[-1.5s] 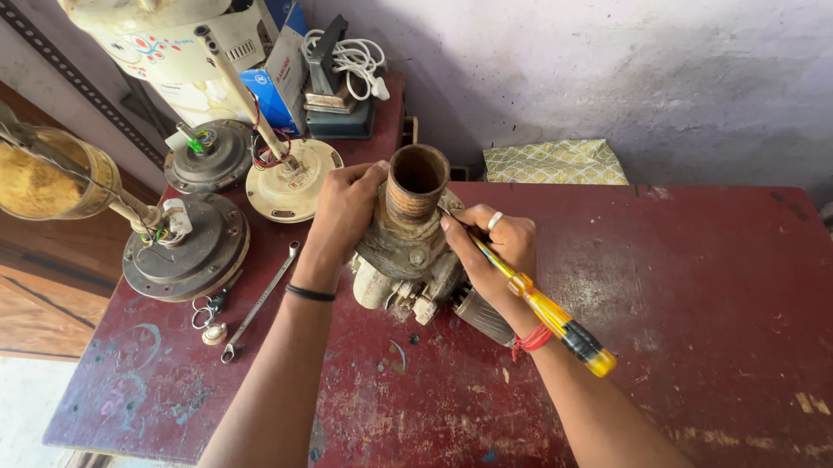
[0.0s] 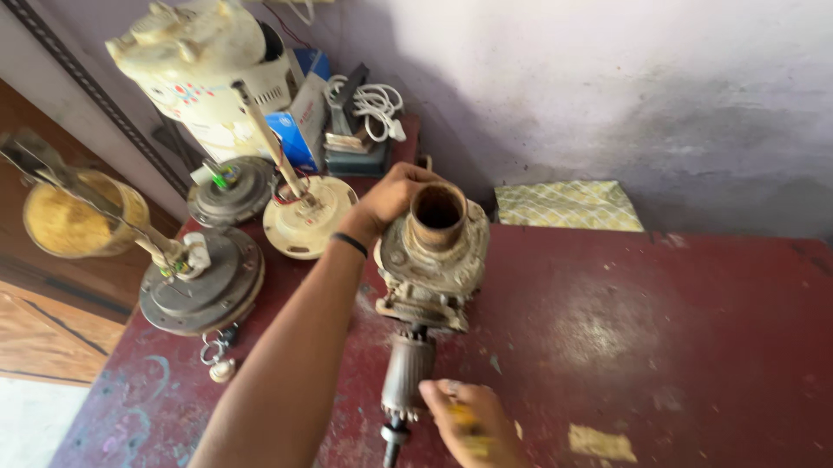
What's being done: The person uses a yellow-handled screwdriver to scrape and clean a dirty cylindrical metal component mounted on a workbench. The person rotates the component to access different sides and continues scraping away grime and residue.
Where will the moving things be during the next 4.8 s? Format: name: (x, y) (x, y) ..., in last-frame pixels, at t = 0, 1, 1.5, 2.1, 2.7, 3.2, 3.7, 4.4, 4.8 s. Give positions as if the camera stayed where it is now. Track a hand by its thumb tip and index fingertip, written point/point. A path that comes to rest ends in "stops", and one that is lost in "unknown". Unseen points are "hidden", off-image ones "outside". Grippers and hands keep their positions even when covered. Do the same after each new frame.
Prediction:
yellow-handled screwdriver: (466, 424) (582, 339) (528, 319) (505, 328) (496, 318) (513, 306) (513, 312) (504, 310) (517, 315)
left hand: (440, 190)/(452, 194) (421, 186)/(428, 195) (408, 189)/(422, 195) (411, 189)/(419, 199) (409, 188)/(421, 197) (412, 188)/(425, 199) (411, 190)/(423, 196) stops
right hand: (426, 382)/(431, 399) (500, 274)/(510, 267) (469, 253)/(469, 261) (460, 247)/(461, 256) (455, 244)/(458, 255) (462, 240)/(468, 253) (462, 240)/(461, 249) (454, 237)/(458, 248) (462, 236)/(462, 248)

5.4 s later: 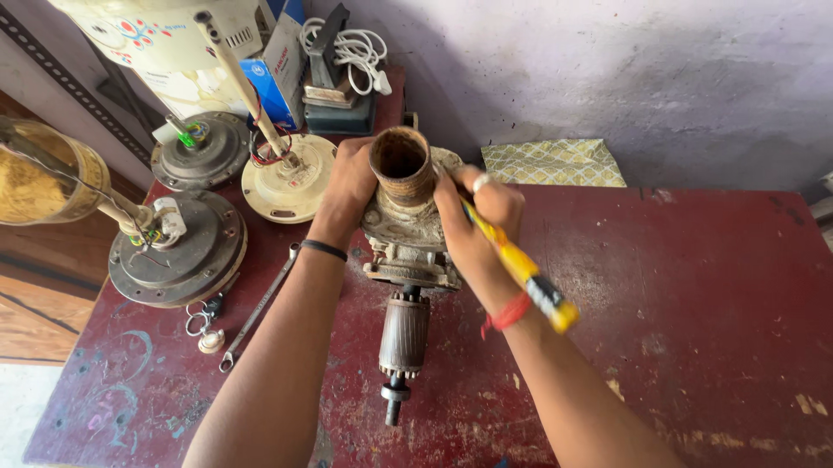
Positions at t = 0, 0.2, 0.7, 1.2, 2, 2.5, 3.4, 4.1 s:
yellow-handled screwdriver: (498, 238) (504, 287) (465, 273) (497, 258) (543, 251) (537, 239) (536, 248) (538, 251)
left hand: (385, 141)/(404, 148) (387, 142)/(406, 144) (388, 141)/(407, 145) (389, 141)/(405, 149) (398, 257)/(370, 214) (398, 264)/(367, 214) (416, 223)/(381, 157) (438, 224)/(414, 143)
right hand: (444, 183)/(446, 194) (452, 202)/(453, 217) (442, 201)/(445, 215) (447, 184)/(449, 196) (469, 194)/(472, 195) (462, 192)/(463, 202) (467, 189)/(468, 203) (470, 190)/(470, 205)

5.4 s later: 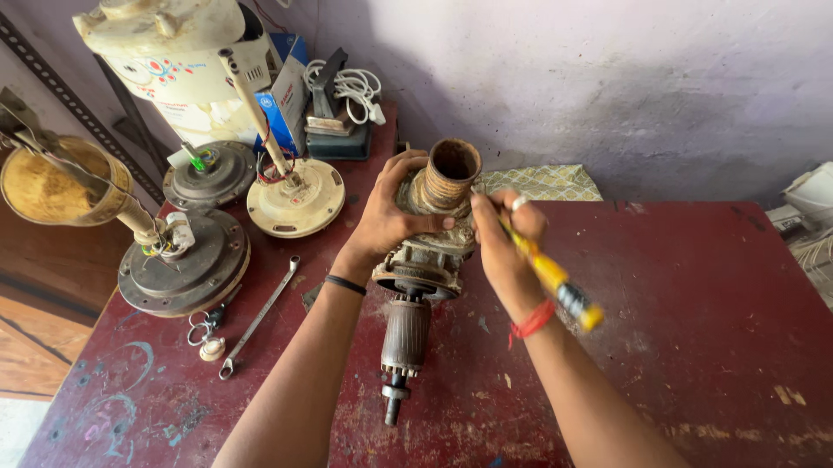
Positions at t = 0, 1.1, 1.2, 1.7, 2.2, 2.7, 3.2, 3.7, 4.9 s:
yellow-handled screwdriver: (530, 251) (555, 235) (569, 244) (566, 245) (555, 255) (566, 274) (551, 261) (504, 226) (500, 231)
dirty metal pump with rusty pipe and rotor: (428, 250) (429, 260) (432, 256) (402, 256) (403, 259) (405, 258) (407, 259) (407, 261) (405, 254)
left hand: (454, 229)/(432, 164) (458, 237)/(437, 168) (465, 213)/(439, 148) (364, 158)/(379, 142) (355, 157)/(370, 152) (335, 145)/(369, 147) (405, 201)/(376, 165) (407, 208)/(374, 166) (401, 198)/(372, 161)
right hand: (478, 201)/(479, 215) (488, 192)/(487, 202) (498, 199)/(498, 209) (487, 208)/(488, 213) (477, 208)/(478, 210) (492, 234)/(491, 238) (472, 222)/(474, 226) (429, 189)/(434, 201) (434, 183)/(439, 204)

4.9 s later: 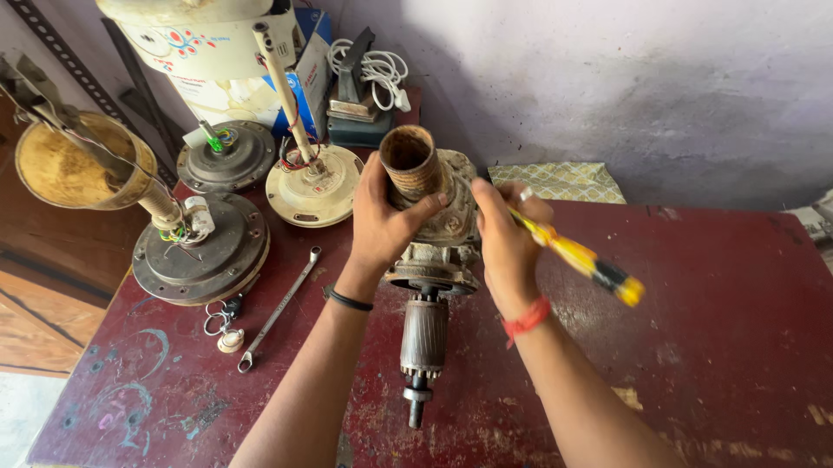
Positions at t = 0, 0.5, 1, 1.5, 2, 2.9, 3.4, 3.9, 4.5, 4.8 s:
yellow-handled screwdriver: (547, 237) (516, 233) (526, 164) (609, 317) (502, 387) (537, 329) (578, 297) (606, 296) (586, 175) (565, 159)
dirty metal pump with rusty pipe and rotor: (433, 252) (432, 254) (433, 247) (427, 255) (429, 252) (463, 243) (465, 208) (458, 212) (460, 204) (458, 201)
left hand: (443, 196)/(413, 155) (442, 199)/(413, 159) (433, 200)/(410, 156) (403, 92)/(409, 90) (451, 163)/(451, 154) (468, 132)/(452, 137) (513, 70)/(502, 76) (472, 176)/(444, 111) (456, 186)/(434, 141) (449, 183)/(423, 147)
right hand: (477, 182)/(482, 204) (453, 177)/(460, 191) (447, 160)/(458, 176) (535, 285)/(537, 296) (450, 356)/(473, 359) (526, 330)/(552, 312) (571, 277)/(583, 291) (536, 260)/(534, 244) (518, 196)/(514, 203) (508, 189)/(505, 198)

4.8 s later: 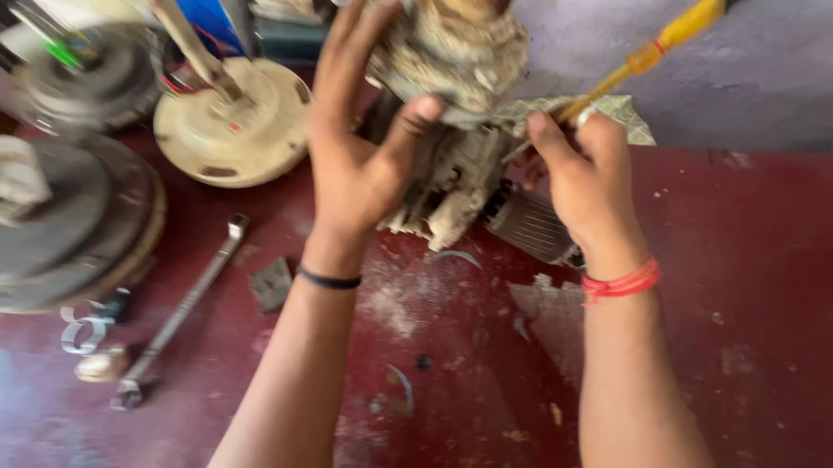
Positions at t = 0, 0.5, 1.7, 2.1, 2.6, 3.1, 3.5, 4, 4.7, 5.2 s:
yellow-handled screwdriver: (644, 57) (616, 69) (624, 61) (591, 53) (595, 51) (601, 54) (601, 62) (592, 71) (582, 72) (612, 54)
dirty metal pump with rusty pipe and rotor: (445, 149) (434, 148) (429, 134) (428, 134) (427, 136) (428, 137) (428, 139) (428, 144) (433, 137) (429, 142)
left hand: (434, 110)/(380, 34) (428, 144)/(349, 82) (423, 136)/(341, 71) (423, 139)/(342, 72) (423, 139)/(343, 76) (421, 139)/(345, 76) (419, 143)/(341, 71) (422, 145)/(344, 72) (448, 146)/(378, 54) (431, 149)/(378, 52)
right hand: (534, 121)/(527, 140) (511, 129)/(516, 148) (512, 125)/(513, 158) (497, 132)/(502, 154) (500, 128)/(508, 156) (503, 129)/(506, 152) (494, 131)/(504, 162) (493, 139)/(503, 162) (488, 147)/(495, 163) (507, 135)/(516, 162)

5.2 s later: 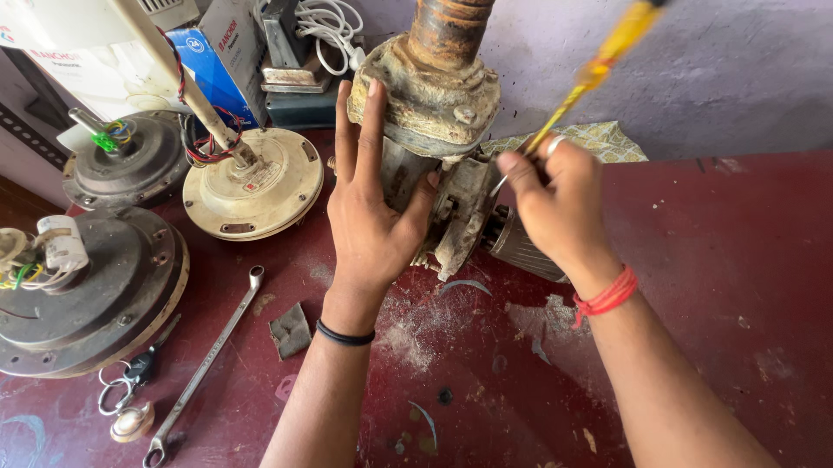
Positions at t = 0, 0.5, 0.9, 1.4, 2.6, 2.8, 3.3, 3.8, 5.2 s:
yellow-handled screwdriver: (594, 74) (596, 80) (589, 76) (589, 81) (577, 95) (606, 94) (602, 92) stops

